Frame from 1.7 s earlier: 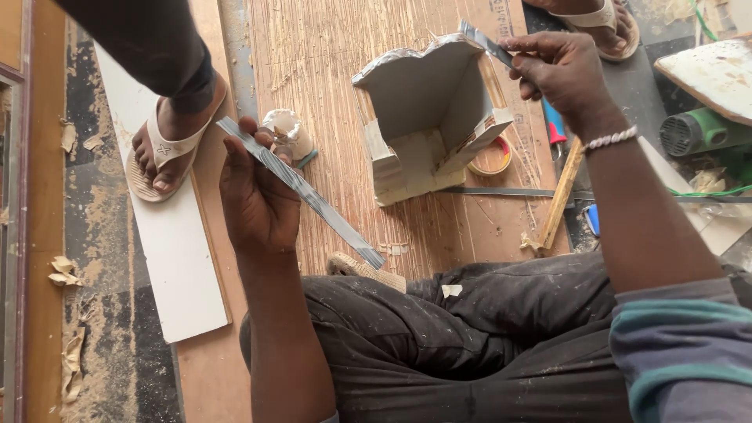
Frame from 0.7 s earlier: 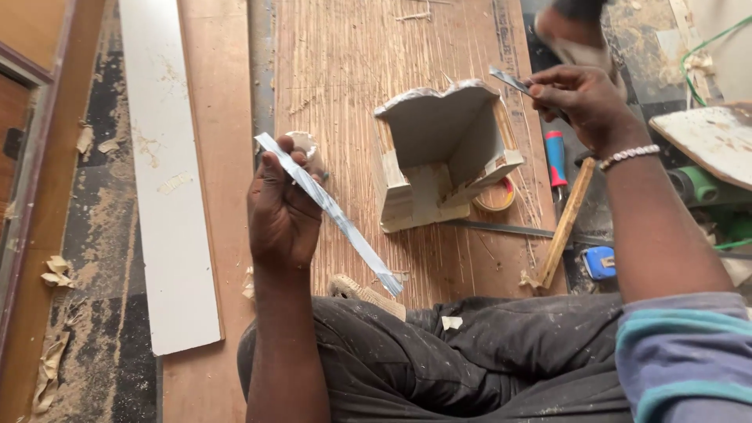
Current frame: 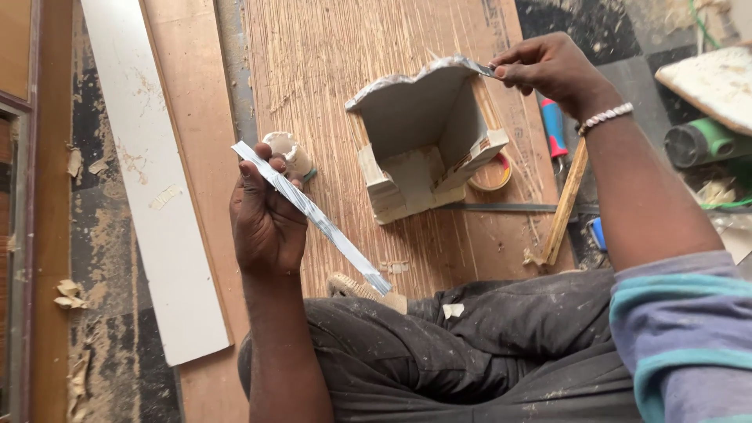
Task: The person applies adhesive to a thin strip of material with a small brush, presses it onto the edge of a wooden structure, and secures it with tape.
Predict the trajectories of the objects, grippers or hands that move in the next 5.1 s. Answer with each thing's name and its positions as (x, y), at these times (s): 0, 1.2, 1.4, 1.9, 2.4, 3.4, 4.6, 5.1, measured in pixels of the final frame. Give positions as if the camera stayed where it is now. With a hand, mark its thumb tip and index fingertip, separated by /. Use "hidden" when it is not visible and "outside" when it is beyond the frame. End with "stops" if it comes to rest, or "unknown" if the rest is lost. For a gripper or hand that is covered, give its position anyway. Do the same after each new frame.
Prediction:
thin grey edge-banding strip: (313, 215) (313, 214) (314, 214) (306, 204) (302, 208) (305, 203) (242, 205) (234, 198)
flat narrow metal blade: (485, 69) (499, 62) (490, 68) (463, 46) (513, 37) hidden (290, 104) (298, 104)
left hand: (239, 169)/(261, 150) (239, 169)/(264, 148) (242, 170)/(266, 150) (234, 168)/(253, 148) (216, 173)/(238, 148) (225, 169)/(247, 145) (140, 190)/(167, 175) (142, 180)/(169, 164)
right hand: (503, 72)/(497, 65) (525, 61)/(523, 52) (514, 68)/(511, 59) (507, 58)/(481, 49) (439, 68)/(417, 83) (520, 33)/(511, 41) (340, 91)/(327, 94) unknown

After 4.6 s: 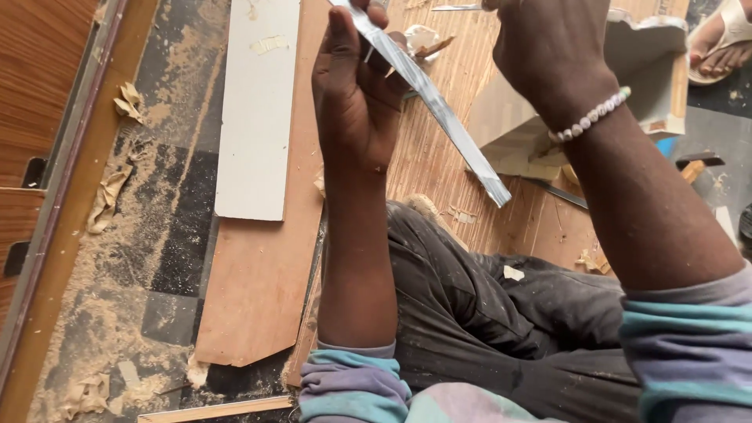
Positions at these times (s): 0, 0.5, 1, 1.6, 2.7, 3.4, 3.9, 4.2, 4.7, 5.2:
thin grey edge-banding strip: (428, 94) (426, 82) (429, 88) (479, 118) (510, 127) (496, 133) (521, 141) (539, 153) (612, 134) (641, 132)
flat narrow metal blade: (462, 7) (453, 13) (447, 18) stops
wooden-handled hammer: (687, 174) (687, 174) (687, 174) (687, 174) (675, 202) (707, 143) outside stops
left hand: (332, 25)/(365, 20) (334, 14)/(369, 8) (359, 27)/(390, 4) (445, 49)/(467, 45) (481, 57)/(500, 50) (471, 67)/(488, 60) (515, 78)/(530, 74) (560, 107)/(571, 91) (588, 145)/(595, 117) (531, 122)/(528, 117)

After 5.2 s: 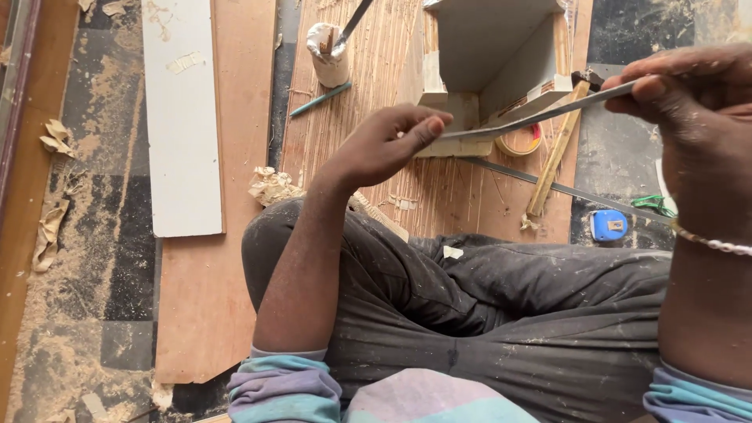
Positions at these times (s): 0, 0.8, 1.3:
thin grey edge-banding strip: (535, 119) (537, 108) (508, 101)
left hand: (436, 120)/(443, 114) (445, 122)/(453, 108) (451, 120)/(455, 100)
right hand: (641, 87)/(640, 86) (653, 95)/(658, 86) (566, 117)/(577, 69)

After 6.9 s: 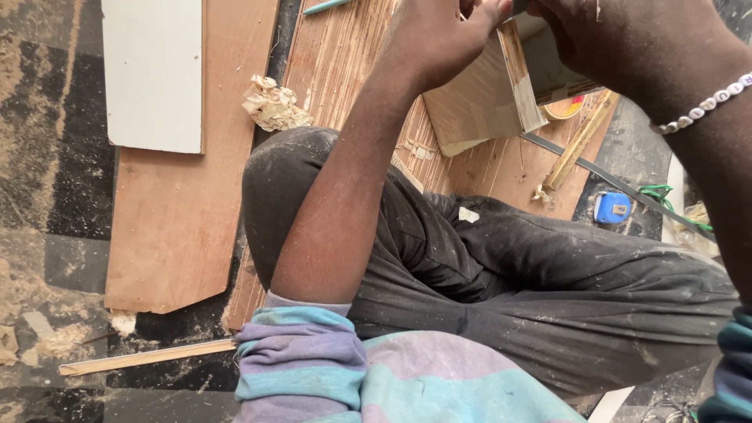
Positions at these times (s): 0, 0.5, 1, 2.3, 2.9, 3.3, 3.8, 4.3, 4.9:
thin grey edge-banding strip: (517, 6) (518, 3) outside (524, 10) (524, 10) hidden hidden hidden hidden
small open wooden box with scalloped edge: (505, 76) (521, 70) (572, 55) (529, 118) stops
roll of masking tape: (562, 106) (562, 106) (562, 106) hidden (528, 265) (513, 249) (475, 221) (484, 216) (500, 235)
left hand: (497, 6)/(485, 12) (504, 18)/(499, 2) (507, 20)/(500, 18) outside (514, 294)/(520, 203) (483, 226)/(498, 186) (435, 184)/(467, 197) (437, 192)/(469, 181) (494, 253)/(482, 242)

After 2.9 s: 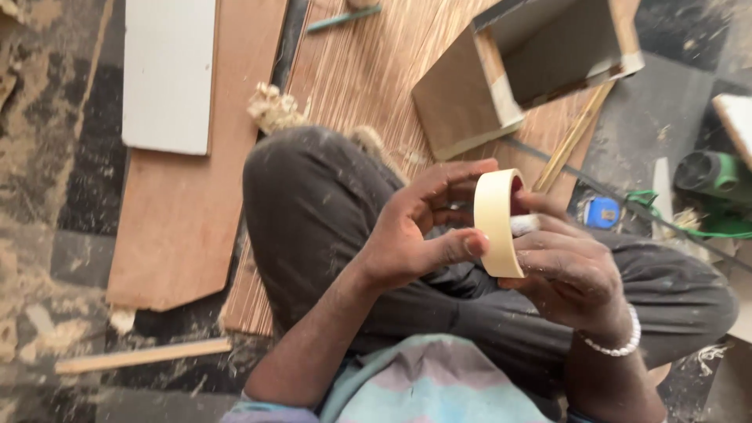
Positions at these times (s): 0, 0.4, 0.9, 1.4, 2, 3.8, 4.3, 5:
thin grey edge-banding strip: (498, 12) hidden hidden hidden hidden (480, 14) (495, 3) outside
small open wooden box with scalloped edge: (526, 65) (526, 65) (526, 65) (526, 65) (526, 65) (507, 70) (511, 58) (526, 61)
roll of masking tape: (501, 223) (489, 213) (458, 193) (465, 187) (478, 202) (509, 87) hidden hidden
left hand: (479, 240)/(491, 164) (458, 189)/(476, 156) (415, 155)/(449, 171) (417, 163)/(452, 156) (469, 214)/(457, 204) unknown
right hand: (506, 277)/(512, 255) (524, 242)/(516, 184) (554, 212)/(565, 210) (446, 232)/(461, 214) (467, 252)/(486, 228) (503, 18)/(495, 34) (500, 11)/(498, 21) (497, 9)/(494, 9)

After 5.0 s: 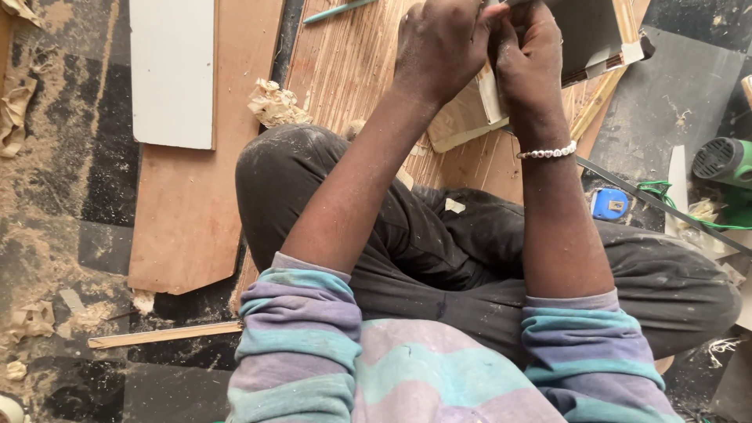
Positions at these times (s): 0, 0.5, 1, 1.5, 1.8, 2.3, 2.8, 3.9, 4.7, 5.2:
thin grey edge-banding strip: (505, 4) (515, 2) outside (527, 15) (538, 25) (559, 43) (645, 80) (645, 80) hidden hidden
small open wooden box with scalloped edge: (529, 65) (547, 60) (533, 62) (532, 63) (531, 63) (562, 91) (615, 97) (615, 97) (650, 92) (642, 87)
roll of masking tape: hidden hidden hidden (530, 118) (530, 120) (607, 134) (736, 172) (664, 157) (580, 164) (582, 156)
left hand: (502, 7)/(482, 9) (499, 4)/(481, 10) (498, 20)/(481, 16) (490, 14)/(476, 19) (495, 18)/(479, 26) (525, 58)/(502, 85) (569, 128)/(553, 106) (610, 119)/(595, 84) (661, 92)/(651, 73) (646, 89)/(636, 73)
right hand: (494, 14)/(491, 14) (510, 20)/(516, 27) (578, 81)/(579, 89) (485, 123)/(509, 81) (486, 124)/(497, 97) (545, 162)/(587, 102) (678, 161)/outside (614, 163)/(662, 130) (626, 137)/(604, 134) (623, 133)/(600, 134)

